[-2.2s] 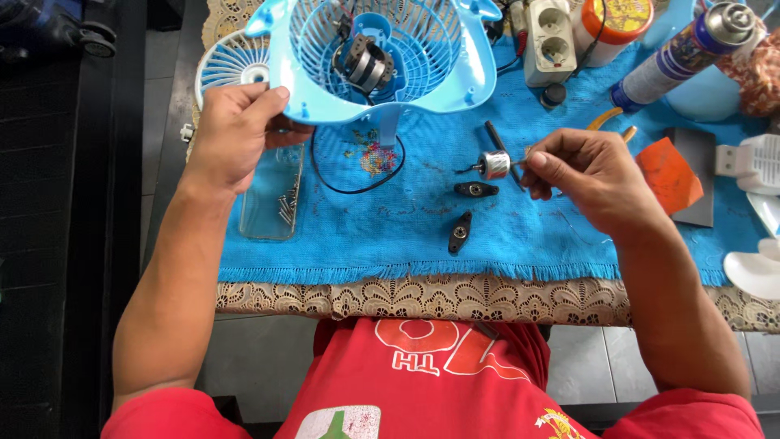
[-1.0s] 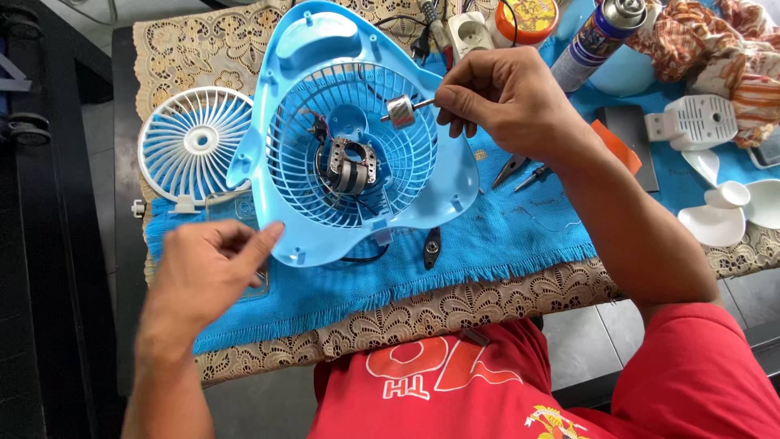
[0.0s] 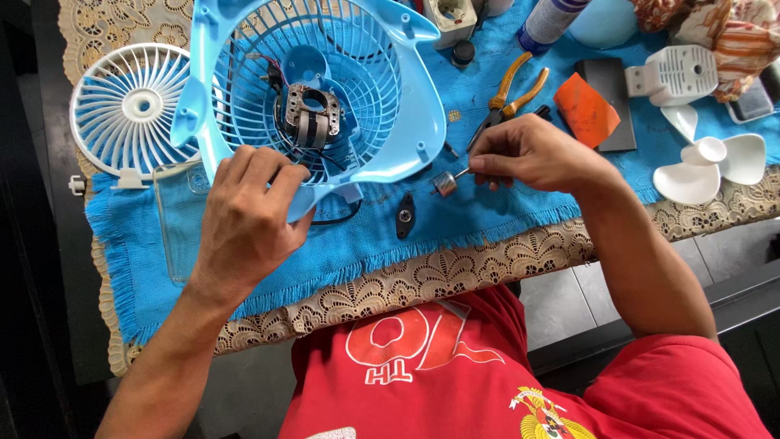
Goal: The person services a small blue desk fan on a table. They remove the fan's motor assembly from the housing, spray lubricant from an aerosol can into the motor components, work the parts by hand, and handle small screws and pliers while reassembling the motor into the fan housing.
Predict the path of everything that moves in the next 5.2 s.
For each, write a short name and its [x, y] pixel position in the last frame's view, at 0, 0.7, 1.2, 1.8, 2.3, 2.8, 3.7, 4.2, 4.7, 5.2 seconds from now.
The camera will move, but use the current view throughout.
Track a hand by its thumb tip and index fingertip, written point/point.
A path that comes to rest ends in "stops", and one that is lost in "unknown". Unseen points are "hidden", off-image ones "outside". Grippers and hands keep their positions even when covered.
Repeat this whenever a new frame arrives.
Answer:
silver rotor with shaft: [445, 183] [450, 183] hidden hidden [436, 168] stops
black bearing bracket: [405, 216] [405, 216] [403, 218] [389, 146] [361, 119] [307, 109] [307, 129] stops
blue aerosol lubricant can: [548, 21] [548, 21] [548, 21] [548, 21] [548, 21] outside outside outside stops
left hand: [309, 199]/[303, 178] [288, 157]/[272, 115] [292, 142]/[278, 97] [347, 172]/[352, 159] [332, 117]/[334, 109] [265, 111]/[263, 102] [265, 122]/[264, 120] stops
right hand: [473, 165]/[469, 171] [451, 199]/[443, 181] [410, 225]/[403, 208] [399, 160]/[393, 127] outside outside [400, 23]/outside [401, 42]/outside [398, 44]/[373, 2] [401, 45]/[376, 6]

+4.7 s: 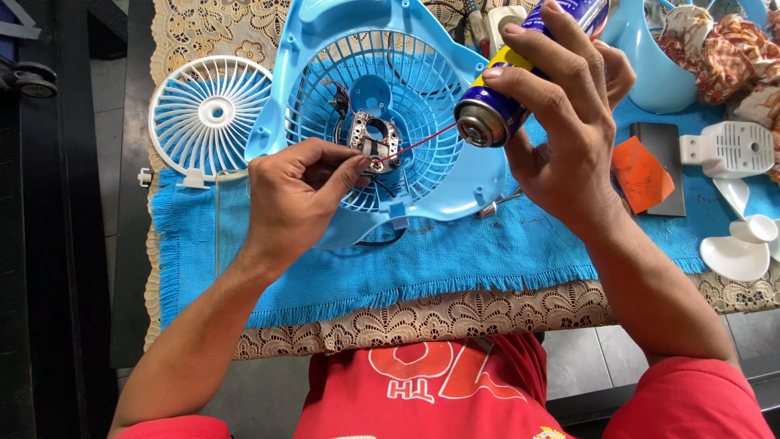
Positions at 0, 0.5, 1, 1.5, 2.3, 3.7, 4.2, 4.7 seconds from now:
metal fan motor stator: [373, 139] [373, 139] [373, 139] [373, 139] [373, 139] [373, 139] [378, 143] [390, 141]
black bearing bracket: [375, 165] [376, 164] [378, 157] [391, 150] [395, 157] [381, 174] [418, 125] [430, 121]
blue aerosol lubricant can: [528, 71] [530, 71] [561, 62] [595, 69] [563, 80] [577, 80] stops
left hand: [361, 162]/[360, 157] [362, 162]/[361, 157] [361, 160]/[359, 152] [370, 168]/[366, 151] [371, 177]/[375, 168] [356, 167]/[355, 162] [385, 155]/[353, 133] [426, 181]/[367, 120]
right hand: [498, 109]/[495, 78] [499, 108]/[496, 81] [531, 101]/[559, 51] [575, 82]/[625, 27] [543, 99]/[586, 38] [411, 202]/[403, 156] [441, 139]/[441, 118] [443, 139]/[451, 120]

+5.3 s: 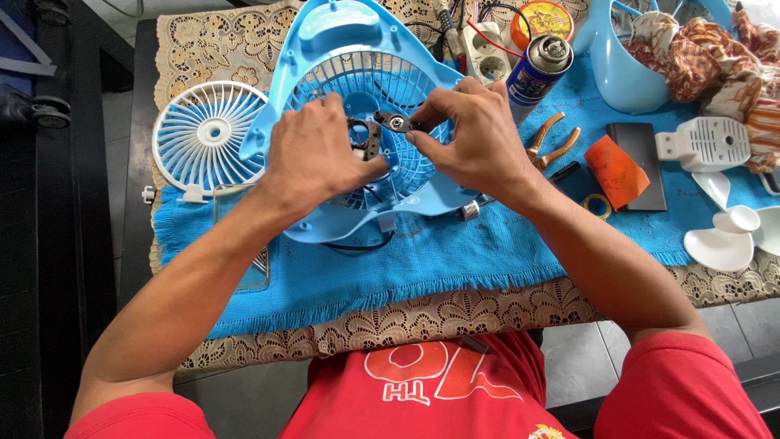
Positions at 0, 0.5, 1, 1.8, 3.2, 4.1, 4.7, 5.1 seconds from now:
metal fan motor stator: [363, 139] [334, 140] [330, 157] [328, 158] [350, 130] [378, 139] stops
black bearing bracket: [397, 122] [388, 99] [356, 124] [336, 149] hidden [374, 122] stops
left hand: [385, 167]/[330, 122] [345, 176]/[322, 117] [336, 192]/[311, 126] [342, 193]/[313, 133] [372, 157]/[334, 135] [358, 115]/[359, 128] [361, 145]/[356, 144] [362, 141]/[355, 142]
right hand: [411, 138]/[417, 125] [400, 125]/[415, 128] [378, 157]/[375, 151] [354, 178]/[352, 170] [364, 136]/[368, 106] [396, 113]/[393, 92] [392, 126]/[393, 90] [394, 127]/[389, 94]

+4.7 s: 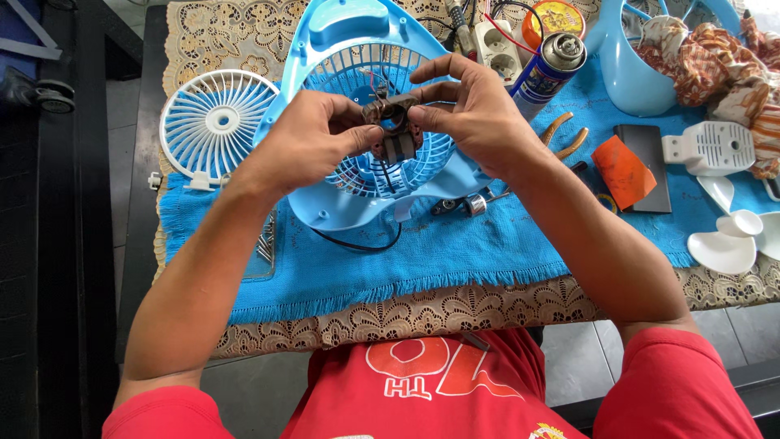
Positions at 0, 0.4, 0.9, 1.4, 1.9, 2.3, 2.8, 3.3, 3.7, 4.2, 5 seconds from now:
metal fan motor stator: [394, 128] [394, 127] [393, 129] [388, 102] [391, 111] [379, 121] [383, 134] [377, 134] [384, 142] [385, 147] [381, 150]
silver rotor with shaft: [475, 204] [475, 204] [475, 204] [475, 204] [475, 204] [475, 204] [475, 204] [475, 204] [484, 231] [424, 133] [386, 132]
black bearing bracket: [391, 112] [393, 110] [389, 115] [383, 86] [387, 97] [376, 108] [379, 119] [374, 121] [382, 126] [385, 133] hidden
left hand: [378, 132]/[372, 132] [380, 128]/[371, 129] [372, 125]/[371, 134] [356, 86]/[370, 106] [364, 95]/[372, 110] [360, 109]/[370, 121] [368, 124]/[373, 130] [360, 123]/[368, 130] [366, 131]/[368, 134] [369, 138]/[368, 138] [369, 139]/[369, 138]
right hand: [410, 113]/[412, 78] [411, 115]/[408, 82] [412, 112]/[403, 85] [414, 86]/[410, 45] [418, 94]/[419, 53] [446, 81]/[453, 62] [488, 206]/[483, 194] [500, 222]/[489, 193] [511, 232]/[494, 216] [451, 136]/[454, 121] [394, 141]/[403, 120]

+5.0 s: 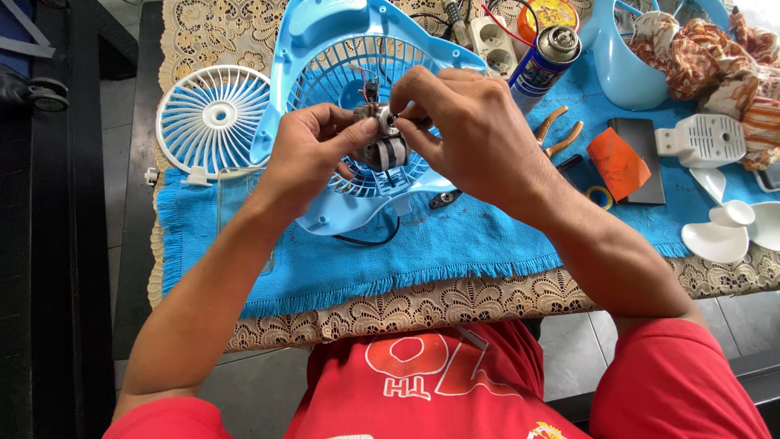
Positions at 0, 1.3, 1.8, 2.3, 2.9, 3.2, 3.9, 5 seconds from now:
metal fan motor stator: [381, 137] [378, 137] [379, 141] [383, 137] [392, 139] [389, 140] [390, 148] [392, 153]
black bearing bracket: [445, 198] [445, 198] [445, 198] [445, 198] [455, 199] [448, 221] [413, 141] [400, 134]
left hand: [370, 125]/[369, 126] [369, 119]/[375, 121] [370, 119]/[378, 120] [368, 120]/[378, 123] [376, 122]/[386, 126] stops
right hand: [396, 124]/[405, 102] [382, 124]/[415, 111] [376, 116]/[428, 123] [505, 187]/[505, 183] [473, 204]/[475, 181] [470, 223]/[460, 214] [442, 140]/[431, 134] [423, 133]/[415, 127]

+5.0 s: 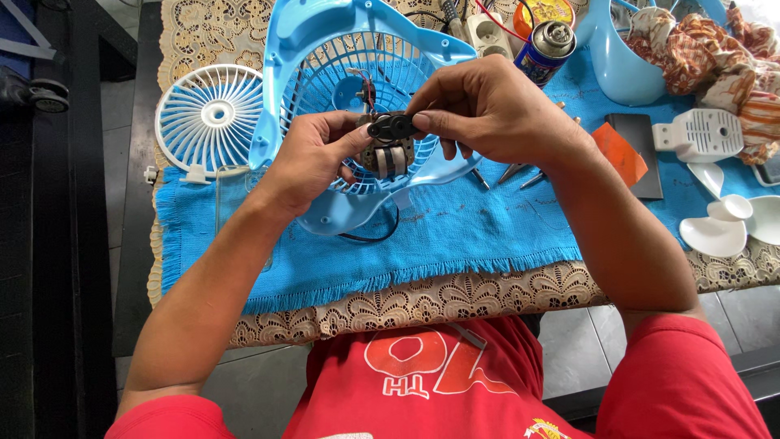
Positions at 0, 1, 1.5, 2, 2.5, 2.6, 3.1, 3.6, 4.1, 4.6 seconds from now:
metal fan motor stator: [386, 146] [387, 140] [385, 133] [384, 135] [386, 134] [386, 132] [381, 138] [377, 162] [376, 160] [369, 154]
black bearing bracket: [394, 126] [387, 120] [383, 111] [382, 116] [383, 114] [381, 112] [377, 119] [370, 152] [370, 150] hidden
left hand: [372, 130]/[383, 125] [368, 125]/[379, 127] [363, 128]/[378, 118] [369, 123]/[380, 118] [369, 133]/[371, 115] [368, 133]/[369, 117] [365, 131]/[366, 125] [369, 180]/[362, 151] [360, 171]/[355, 134] [218, 241]/[213, 213]
right hand: [416, 124]/[408, 119] [415, 111]/[407, 86] [406, 105]/[394, 92] [405, 117]/[392, 104] [407, 122]/[398, 101] [406, 120]/[396, 96] [393, 116]/[387, 113] [383, 144]/[375, 135] [398, 150]/[380, 128] [262, 241]/[250, 228]

